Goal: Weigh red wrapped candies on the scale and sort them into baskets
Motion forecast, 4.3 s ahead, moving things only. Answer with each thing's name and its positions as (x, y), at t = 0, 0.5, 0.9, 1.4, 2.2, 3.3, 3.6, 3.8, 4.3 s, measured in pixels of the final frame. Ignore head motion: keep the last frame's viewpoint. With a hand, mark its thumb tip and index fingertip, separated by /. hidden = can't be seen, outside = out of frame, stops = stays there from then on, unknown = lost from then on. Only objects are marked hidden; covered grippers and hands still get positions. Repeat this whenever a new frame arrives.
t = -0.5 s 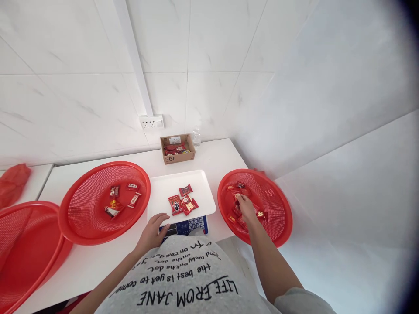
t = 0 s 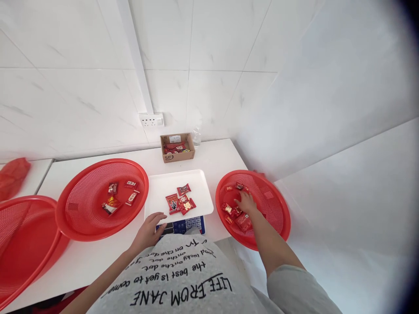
red plastic mesh basket: (102, 199) (102, 199) (102, 199) (102, 199) (102, 199) hidden hidden (59, 258) outside
red plastic mesh basket: (20, 248) (20, 248) (20, 248) (20, 248) (20, 248) hidden hidden (30, 187) (105, 192)
right hand: (236, 198)/(239, 192) (236, 195)/(238, 186) (229, 198)/(226, 189) (229, 196)/(228, 199) (169, 211)/(175, 192) (225, 210)/(231, 203) (225, 211)/(229, 206) stops

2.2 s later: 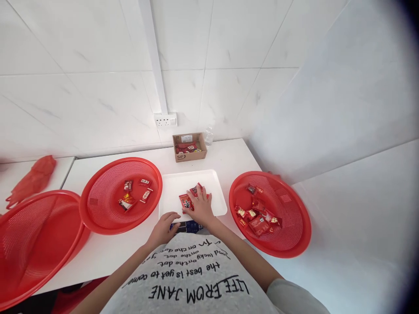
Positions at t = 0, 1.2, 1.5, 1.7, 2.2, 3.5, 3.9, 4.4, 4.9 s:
red plastic mesh basket: (121, 195) hidden hidden (83, 249) (30, 250) (18, 259) stops
red plastic mesh basket: (35, 244) hidden hidden (59, 182) (123, 189) (124, 181) stops
right hand: (183, 210)/(188, 192) (239, 212)/(245, 205) (239, 213)/(243, 207) (239, 213)/(242, 207) (239, 213)/(241, 207) (240, 212)/(240, 207) (202, 206)/(202, 193) (194, 201)/(191, 193) (197, 196)/(194, 193)

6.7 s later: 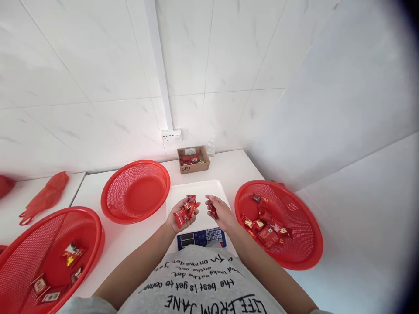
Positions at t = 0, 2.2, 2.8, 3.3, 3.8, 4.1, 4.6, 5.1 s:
bunch of red wrapped candies: (187, 210) (141, 192) stops
red candy with yellow label: (213, 209) (189, 202) stops
flat dark red packet: hidden hidden hidden hidden (240, 204) (214, 215) (208, 221) (209, 221)
left hand: (187, 198)/(194, 200) (188, 211)/(186, 205) (185, 218)/(186, 218) (188, 222)/(189, 221) (192, 222)/(193, 221) (205, 216)/(209, 215) (204, 210)/(207, 211) (205, 217)/(204, 209)

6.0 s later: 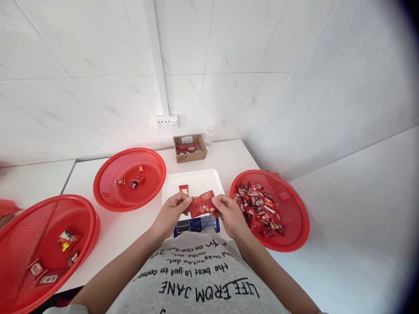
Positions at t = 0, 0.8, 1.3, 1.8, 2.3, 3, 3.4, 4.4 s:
flat dark red packet: (202, 204) (201, 202) (201, 201) (201, 200) (207, 211) (200, 192) stops
left hand: (193, 197)/(189, 207) (199, 199)/(199, 200) (200, 204)/(199, 197) (197, 202)/(200, 193) (191, 218)/(194, 214) (191, 221)/(193, 218) (202, 220)/(203, 217) (220, 220)/(220, 217)
right hand: (212, 198)/(214, 207) (208, 201)/(204, 200) (210, 201)/(207, 194) (208, 207)/(206, 193) (212, 212)/(207, 206) (238, 206)/(234, 199) (237, 208)/(235, 194) (256, 205)/(255, 200)

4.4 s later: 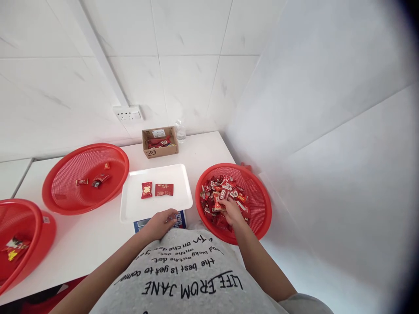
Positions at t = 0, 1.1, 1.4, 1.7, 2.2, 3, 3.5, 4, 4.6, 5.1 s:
red and gold patterned packet: (218, 202) (174, 201) (163, 204) (161, 204) (158, 204) (160, 214) (155, 204) stops
left hand: (176, 219)/(179, 216) (156, 211)/(161, 218) (136, 205)/(142, 213) (132, 205)/(144, 210) (132, 208)/(145, 207) (149, 213)/(151, 217) (144, 205)/(139, 214) (141, 209)/(134, 219) (140, 213)/(137, 222) (142, 215)/(141, 221)
right hand: (218, 201)/(219, 195) (168, 202)/(171, 196) (157, 209)/(158, 211) (153, 211)/(155, 212) (147, 210)/(150, 211) (156, 215)/(158, 216) (163, 219)/(165, 212) (205, 205)/(206, 197) (200, 196)/(200, 193) (201, 195)/(200, 195)

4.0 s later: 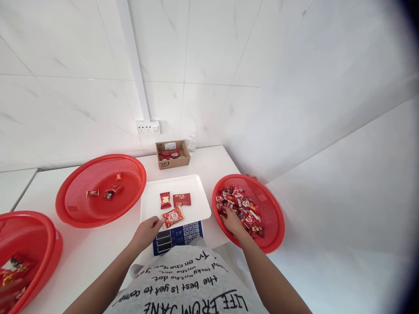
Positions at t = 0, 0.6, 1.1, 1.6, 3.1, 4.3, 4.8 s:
red plastic mesh basket: (14, 262) (14, 262) (14, 262) (14, 262) (14, 262) outside (1, 214)
red plastic mesh basket: (101, 190) (101, 190) (101, 190) (101, 190) (101, 190) (98, 205) (65, 269)
red and gold patterned packet: (173, 216) (172, 217) (173, 217) (174, 216) (165, 205) stops
small red and gold candy: hidden hidden (225, 201) (190, 210) hidden (171, 215) (171, 215)
left hand: (165, 218)/(158, 230) (167, 222)/(162, 232) (168, 224)/(165, 231) (174, 223)/(171, 205) (187, 202)/(180, 190) (56, 226)/(50, 230) (39, 231)/(50, 221)
right hand: (222, 215)/(220, 207) (217, 205)/(214, 204) (221, 204)/(218, 204) (191, 215)/(188, 203) (217, 217)/(217, 212) stops

